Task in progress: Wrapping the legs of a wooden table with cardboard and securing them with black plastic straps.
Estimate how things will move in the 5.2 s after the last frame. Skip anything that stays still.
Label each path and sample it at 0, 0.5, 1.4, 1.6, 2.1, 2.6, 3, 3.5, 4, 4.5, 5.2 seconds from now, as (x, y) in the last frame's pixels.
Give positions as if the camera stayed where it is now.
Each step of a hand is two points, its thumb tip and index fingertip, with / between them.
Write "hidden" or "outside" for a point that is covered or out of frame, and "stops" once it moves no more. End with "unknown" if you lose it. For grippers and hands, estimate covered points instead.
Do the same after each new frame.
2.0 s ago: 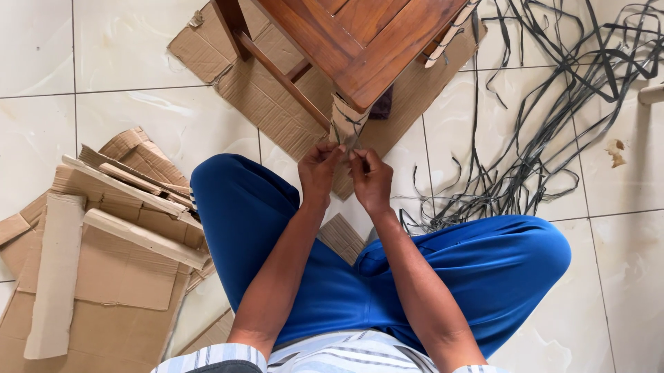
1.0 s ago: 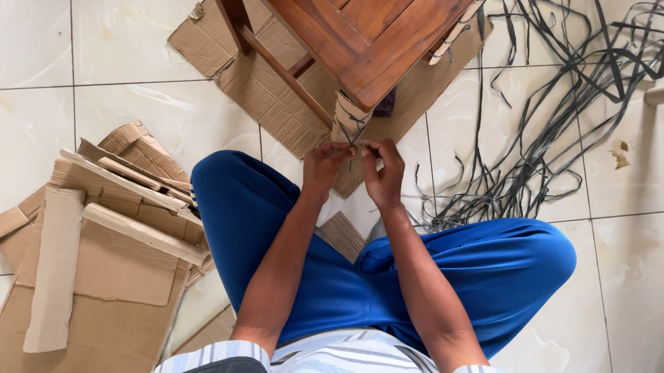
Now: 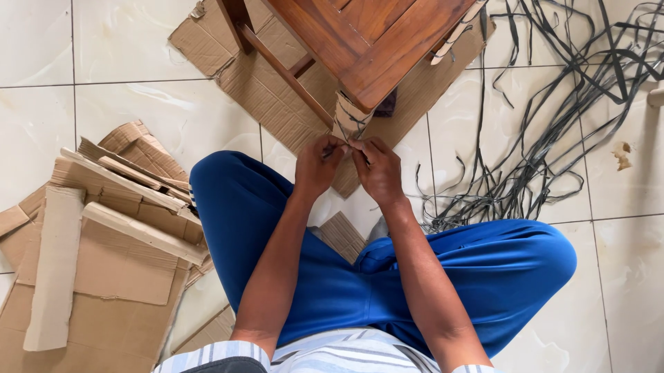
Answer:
short black plastic strap: (348, 144) (348, 139) (345, 139) (348, 139) (350, 130) stops
left hand: (344, 150)/(344, 150) (338, 130)/(349, 136) (342, 148)/(343, 143) (339, 144)/(339, 140) (333, 133)/(332, 133) (331, 140)/(340, 137) (341, 149)/(346, 147) (331, 130)/(345, 134) (344, 137)/(346, 135) (345, 139)/(349, 135) (345, 142)/(347, 133)
right hand: (355, 148)/(349, 139) (356, 141)/(353, 141) (357, 146)/(350, 139) (363, 143)/(358, 140) (374, 134)/(373, 135) (370, 146)/(368, 143) (357, 146)/(353, 136) stops

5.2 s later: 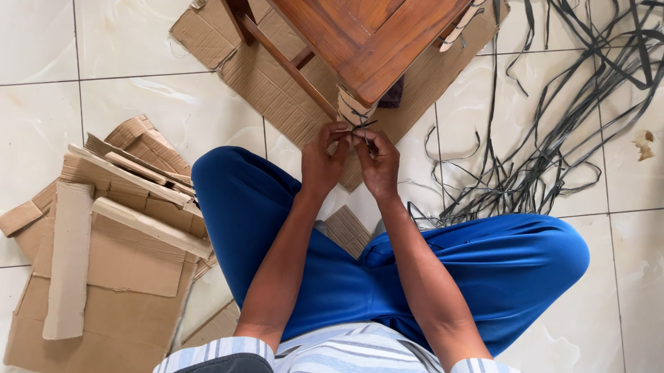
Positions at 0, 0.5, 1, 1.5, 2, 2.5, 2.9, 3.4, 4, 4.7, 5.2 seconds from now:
black plastic strap: hidden hidden hidden hidden hidden hidden (449, 180) (449, 180) (449, 180) (416, 185) (397, 187)
left hand: (346, 138)/(348, 129) (344, 134)/(349, 129) (342, 124)/(344, 121) (350, 136)/(349, 133) (354, 131)/(354, 131) (357, 134)/(354, 137) (356, 145)/(352, 150) (395, 193)/(391, 190) (394, 209)/(390, 207) (405, 193)/(402, 188) (392, 169)/(390, 168)
right hand: (357, 139)/(357, 133) (356, 138)/(355, 133) (364, 145)/(363, 144) (359, 149)/(360, 149) (355, 150)/(355, 153) (362, 152)/(361, 153) (371, 167)/(371, 167) (404, 184)/(404, 181) (469, 188)/(468, 180) (428, 189)/(425, 185) (411, 204)/(410, 203)

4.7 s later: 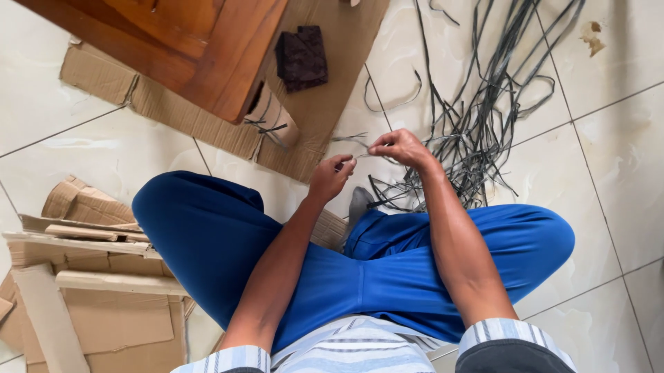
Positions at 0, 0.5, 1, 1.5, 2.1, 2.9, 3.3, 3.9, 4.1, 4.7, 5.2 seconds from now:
black plastic strap: (365, 151) (346, 160) (337, 149) (341, 145) (337, 155) (332, 151) (332, 149) (350, 131) (378, 136) (428, 134) (354, 133)
left hand: (354, 164)/(352, 160) (329, 146)/(328, 145) (339, 156)/(330, 132) (341, 154)/(339, 136) (328, 139)/(329, 139) (324, 138)/(324, 138) (327, 139)/(323, 136) (315, 138)/(315, 133) (315, 146)/(318, 142) (279, 152)/(283, 152) (333, 152)/(336, 135)
right hand: (374, 154)/(372, 149) (363, 174)/(363, 173) (339, 153)/(338, 150) (339, 145)/(341, 144) (340, 146)/(343, 145) (332, 149)/(333, 145) (326, 159)/(329, 151) (358, 127)/(365, 130) (384, 119)/(385, 120) (427, 116)/(429, 117) (359, 117)/(353, 115)

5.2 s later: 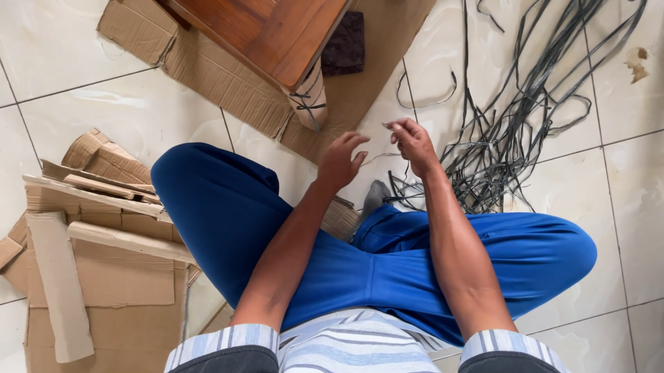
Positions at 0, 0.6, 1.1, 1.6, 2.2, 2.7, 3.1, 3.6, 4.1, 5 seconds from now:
black plastic strap: (386, 140) (354, 134) (338, 69) (303, 93) (306, 95) (307, 96) (307, 98) (306, 102) (312, 111) (315, 121)
left hand: (364, 156)/(370, 140) (337, 136)/(335, 146) (281, 99)/(278, 83) (282, 89)/(287, 86) (305, 111)/(307, 113) (306, 112)/(305, 111) (305, 113)/(306, 113) (308, 118)/(310, 122) (310, 111)/(310, 114) (321, 125)/(317, 121)
right hand: (396, 125)/(390, 122) (374, 132)/(378, 135) (367, 58)/(369, 65) (344, 87)/(338, 63) (335, 100)/(334, 104) (331, 114)/(327, 112) (343, 112)/(338, 116) (338, 115)/(334, 121) (326, 128)/(322, 134) (329, 123)/(327, 129)

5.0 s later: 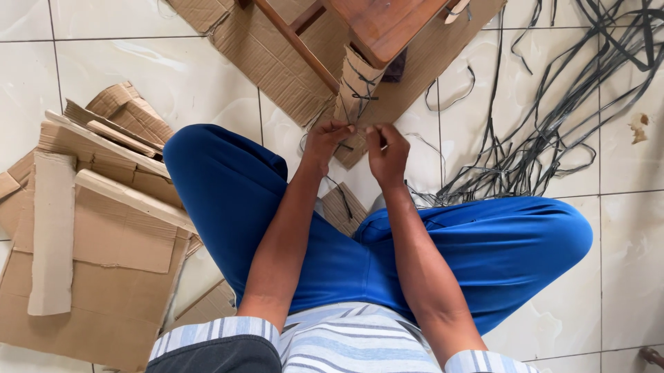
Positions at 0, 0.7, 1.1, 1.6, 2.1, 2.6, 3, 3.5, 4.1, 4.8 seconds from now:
black plastic strap: (354, 124) (346, 122) (345, 118) (345, 117) (344, 115) (342, 115) (344, 122) (343, 116) (346, 105) (346, 110)
left hand: (356, 129)/(350, 125) (345, 130)/(343, 126) (340, 133)/(342, 126) (342, 116)/(344, 120) (333, 110)/(343, 116) (339, 126)/(344, 120) (335, 125)/(336, 125) (324, 122)/(326, 120) (318, 113)/(320, 112) (326, 123)/(339, 122)
right hand: (372, 128)/(368, 134) (349, 119)/(350, 122) (354, 122)/(348, 115) (353, 121)/(349, 117) (352, 119)/(351, 118) (348, 121)/(345, 120) (354, 125)/(353, 117) (364, 119)/(361, 116) (377, 108)/(373, 105) (358, 117)/(357, 108)

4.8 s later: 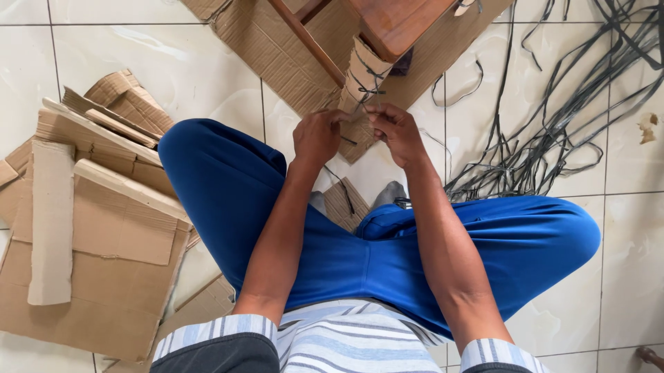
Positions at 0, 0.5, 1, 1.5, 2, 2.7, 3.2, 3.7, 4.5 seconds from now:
left hand: (335, 123)/(348, 123) (343, 122)/(350, 119) (355, 112)/(352, 115) (352, 108)/(352, 113) (354, 110)/(354, 116) (356, 112)/(354, 109) (354, 101)/(351, 98) (355, 100)/(356, 99) (348, 95)/(353, 98)
right hand: (368, 118)/(367, 108) (360, 117)/(355, 111) (361, 119)/(358, 114) (362, 115)/(360, 111) (361, 117)/(359, 111) (359, 119)/(355, 113) (364, 121)/(363, 120) (359, 124)/(359, 126) (359, 155)/(359, 151)

